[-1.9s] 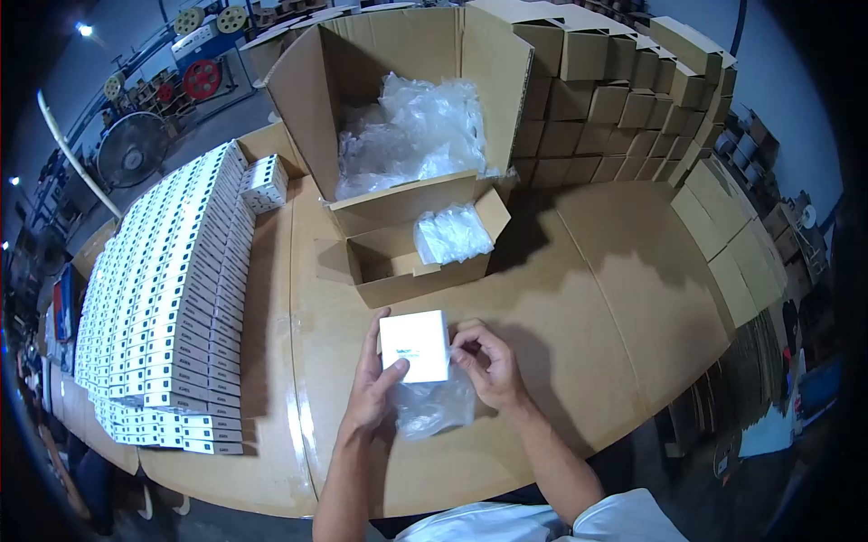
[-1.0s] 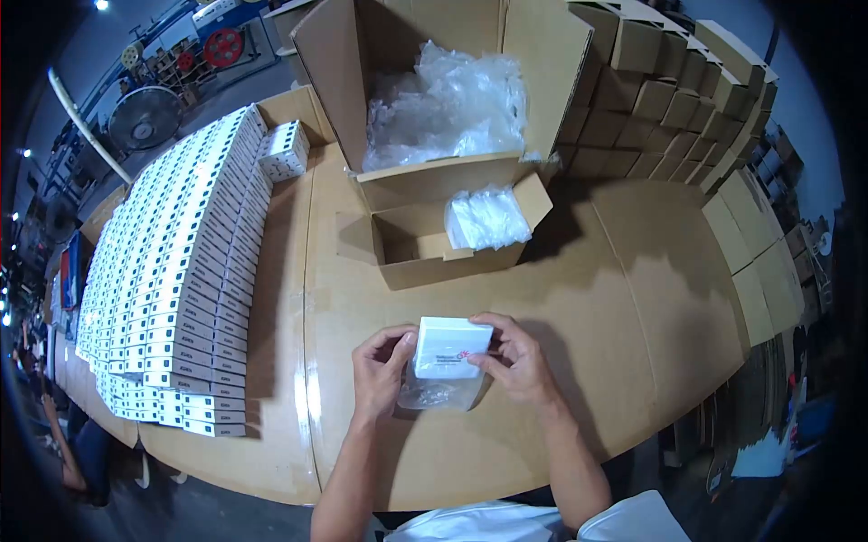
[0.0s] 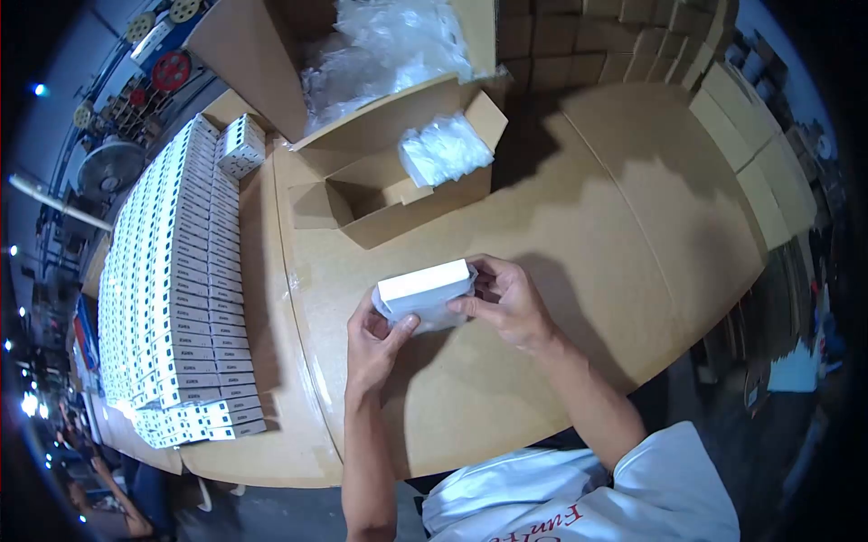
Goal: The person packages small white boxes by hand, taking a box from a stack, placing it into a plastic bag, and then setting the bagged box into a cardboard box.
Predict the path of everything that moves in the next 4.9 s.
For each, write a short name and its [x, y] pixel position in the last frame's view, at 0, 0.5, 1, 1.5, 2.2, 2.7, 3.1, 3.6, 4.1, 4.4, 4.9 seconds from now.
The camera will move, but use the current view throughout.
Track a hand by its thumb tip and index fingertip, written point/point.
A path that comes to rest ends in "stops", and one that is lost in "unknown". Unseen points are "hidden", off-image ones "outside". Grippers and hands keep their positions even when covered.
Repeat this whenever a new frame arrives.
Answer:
small white box: [426, 297] [415, 296] [426, 305] [434, 293] [442, 299] [450, 301] [449, 302] [445, 295] [409, 151] [408, 158] [408, 166]
clear plastic bag: [426, 304] [414, 298] [423, 304] [431, 290] [436, 296] [439, 301] [447, 304] [442, 296] [407, 149] [405, 156] [408, 165]
left hand: [415, 315]/[400, 283] [412, 309]/[402, 278] [381, 302]/[393, 269] [384, 300]/[394, 271] [420, 292]/[409, 302] [416, 294]/[379, 280] [430, 313]/[413, 290] [391, 307]/[355, 275] [235, 220]/[222, 210] [225, 158]/[218, 154] [233, 160]/[222, 149]
right hand: [451, 299]/[447, 277] [454, 299]/[447, 272] [458, 307]/[448, 292] [454, 295]/[451, 244] [462, 284]/[464, 280] [457, 314]/[450, 285] [464, 311]/[455, 284] [464, 295]/[454, 279] [419, 191]/[420, 178] [409, 189]/[410, 182] [400, 184]/[399, 166]

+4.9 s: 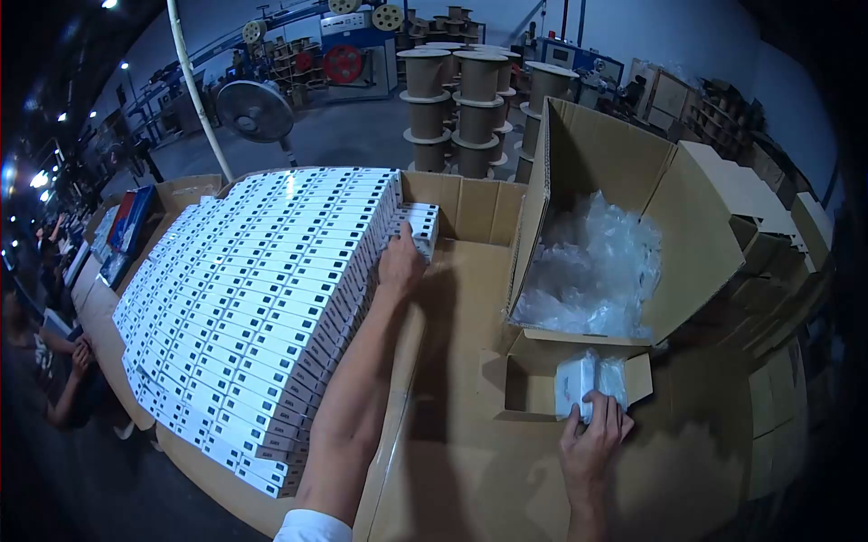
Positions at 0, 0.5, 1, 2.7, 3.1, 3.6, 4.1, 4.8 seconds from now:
small white box: [415, 238] [416, 249] [492, 475] [596, 487] [615, 480] [595, 467] [573, 465] [579, 470]
clear plastic bag: hidden hidden hidden [678, 186] [580, 484] [541, 493] [540, 487] [541, 503]
left hand: [414, 250]/[409, 230] [419, 267]/[415, 245] [475, 493]/[446, 467] [665, 206]/[663, 158] [575, 509]/[561, 491] [501, 492]/[488, 475] [521, 477]/[521, 480] [540, 510]/[536, 494]
right hand: [577, 411]/[587, 401] [571, 419]/[587, 401] [515, 508]/[538, 465] [575, 514]/[579, 503] [577, 516]/[587, 484] [570, 495]/[574, 490] [549, 497]/[555, 485] [558, 502]/[563, 484]

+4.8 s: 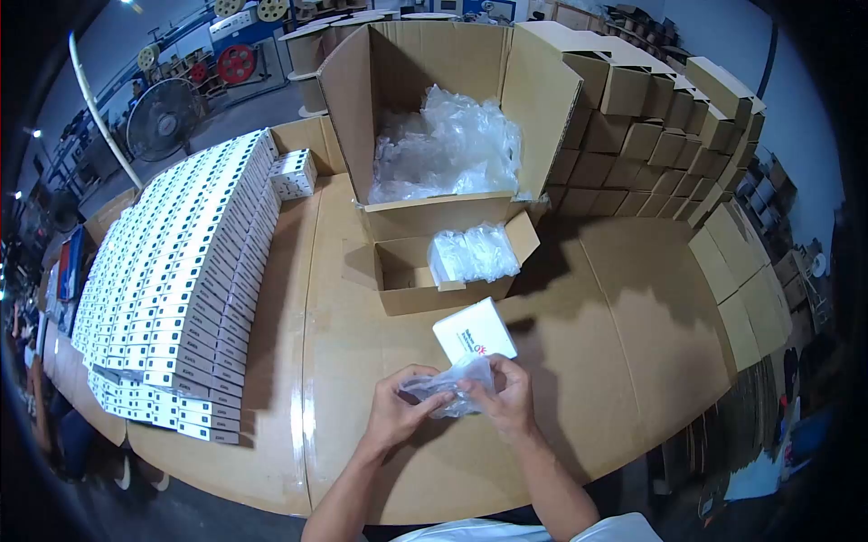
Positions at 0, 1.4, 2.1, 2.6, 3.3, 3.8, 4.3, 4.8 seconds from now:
small white box: [475, 337] [447, 336] [478, 327] [493, 355] [464, 352] [442, 345] [438, 363] [434, 372]
clear plastic bag: [449, 388] [456, 406] [454, 394] [447, 396] [445, 388] [435, 381] [434, 386] [431, 375]
left hand: [451, 396]/[442, 379] [465, 415]/[458, 399] [466, 404]/[456, 382] [459, 402]/[452, 376] [461, 400]/[444, 365] [420, 361]/[424, 357] [400, 350]/[402, 349] [391, 349]/[396, 348]
right hand: [465, 381]/[468, 361] [457, 404]/[453, 368] [480, 359]/[509, 314] [502, 362]/[512, 330] [480, 344]/[485, 330] [455, 378]/[471, 315] [457, 375]/[458, 335] [459, 377]/[454, 348]

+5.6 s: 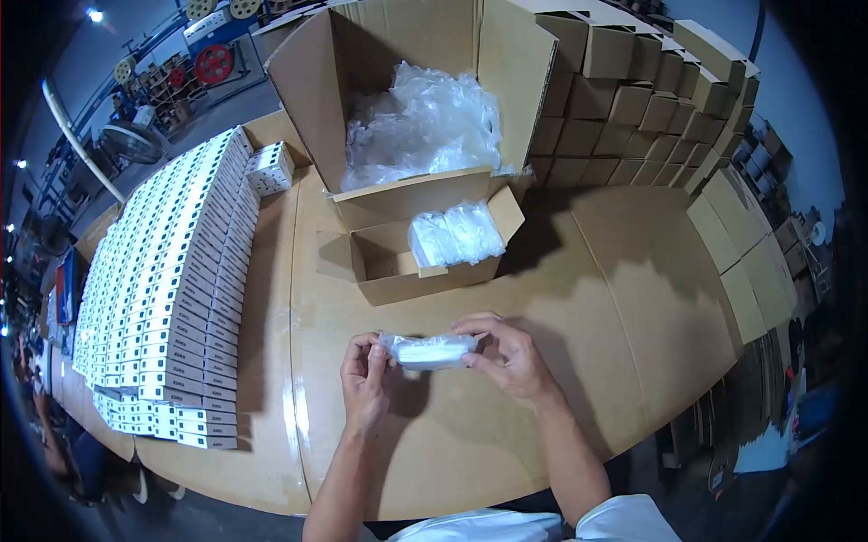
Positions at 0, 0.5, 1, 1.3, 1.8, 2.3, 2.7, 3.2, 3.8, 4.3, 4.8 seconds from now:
small white box: [433, 352] [435, 362] [422, 358] [427, 367] [431, 363] [433, 361] [438, 361] [428, 359] [421, 250] [421, 247] [408, 245]
clear plastic bag: [429, 350] [431, 362] [418, 360] [425, 372] [426, 357] [426, 359] [436, 363] [426, 361] [419, 245] [419, 245] [408, 244]
small white box: hidden hidden hidden hidden hidden hidden hidden [264, 175] [264, 175] [264, 172] [254, 225]
left hand: [379, 347]/[381, 339] [406, 368]/[401, 360] [417, 369]/[410, 351] [412, 375]/[405, 370] [409, 351]/[393, 361] [407, 349]/[392, 349] [415, 372]/[416, 354] [391, 362]/[365, 325] [272, 195]/[258, 173] [278, 184]/[257, 167] [252, 236]/[250, 237]
right hand: [465, 359]/[460, 335] [469, 364]/[473, 353] [440, 365]/[435, 343] [461, 372]/[442, 362] [455, 349]/[459, 346] [440, 373]/[438, 348] [446, 368]/[446, 344] [449, 368]/[449, 353] [420, 276]/[421, 264] [411, 261]/[415, 247] [398, 262]/[404, 229]

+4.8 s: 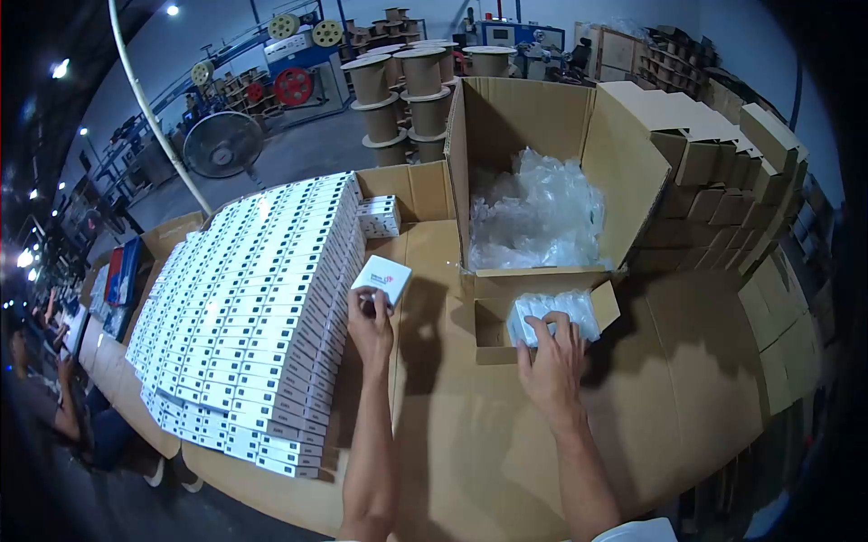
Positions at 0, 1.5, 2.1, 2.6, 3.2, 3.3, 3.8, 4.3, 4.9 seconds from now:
small white box: [381, 282] [580, 411] [582, 410] [595, 398] [571, 412] [572, 411] [592, 401] [559, 400] [598, 381]
clear plastic bag: hidden hidden [586, 181] [570, 422] [544, 438] [540, 439] [536, 430] [525, 433] [521, 441]
left hand: [379, 292]/[375, 293] [594, 220]/[569, 213] [582, 181]/[580, 181] [547, 427]/[552, 406] [522, 420]/[520, 421] [505, 416]/[511, 423] [500, 430]/[505, 423] [513, 442]/[511, 421] [528, 447]/[516, 432]
right hand: [526, 343]/[536, 317] [588, 419]/[597, 392] [587, 426]/[579, 417] [582, 431]/[586, 416] [566, 432]/[565, 437] [569, 427]/[564, 435] [584, 429]/[581, 406] [548, 430]/[552, 425] [597, 405]/[606, 386]

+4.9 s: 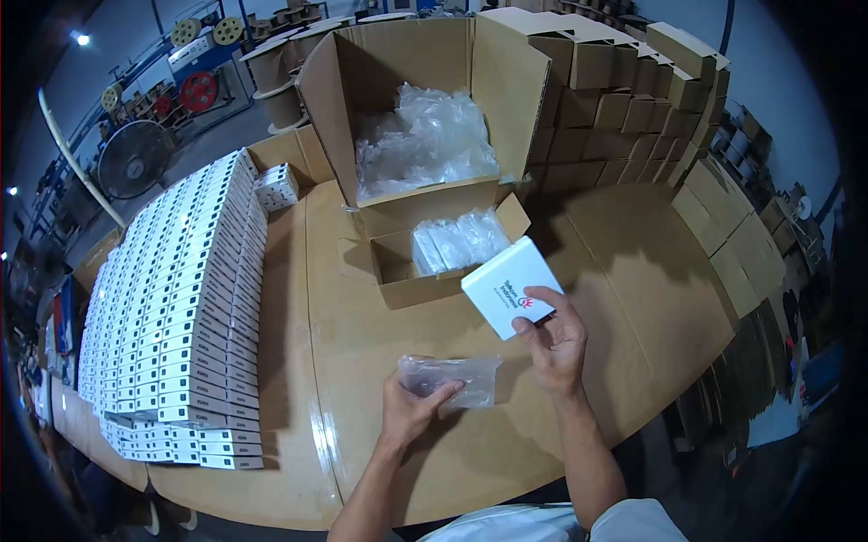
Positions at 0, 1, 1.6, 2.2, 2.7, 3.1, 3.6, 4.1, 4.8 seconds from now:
small white box: [513, 287] [491, 329] [470, 344] [466, 361] [479, 353] [462, 362] [470, 365] stops
clear plastic bag: [452, 381] [466, 376] [466, 380] [463, 368] [477, 351] [457, 362] [464, 363] [464, 364] [465, 370]
left hand: [461, 385]/[444, 372] [473, 378]/[457, 359] [455, 362]/[452, 358] [424, 342]/[426, 342] [426, 350]/[426, 347] [457, 368]/[441, 341] [456, 361]/[436, 375] [452, 357]/[436, 366] [456, 383]/[446, 357]
right hand: [520, 317]/[524, 292] [510, 341]/[514, 304] [489, 343]/[487, 316] [481, 363]/[474, 334] [498, 344]/[494, 303] [484, 363]/[474, 350] [489, 353]/[499, 351] [488, 371]/[483, 350] [493, 375]/[488, 353]

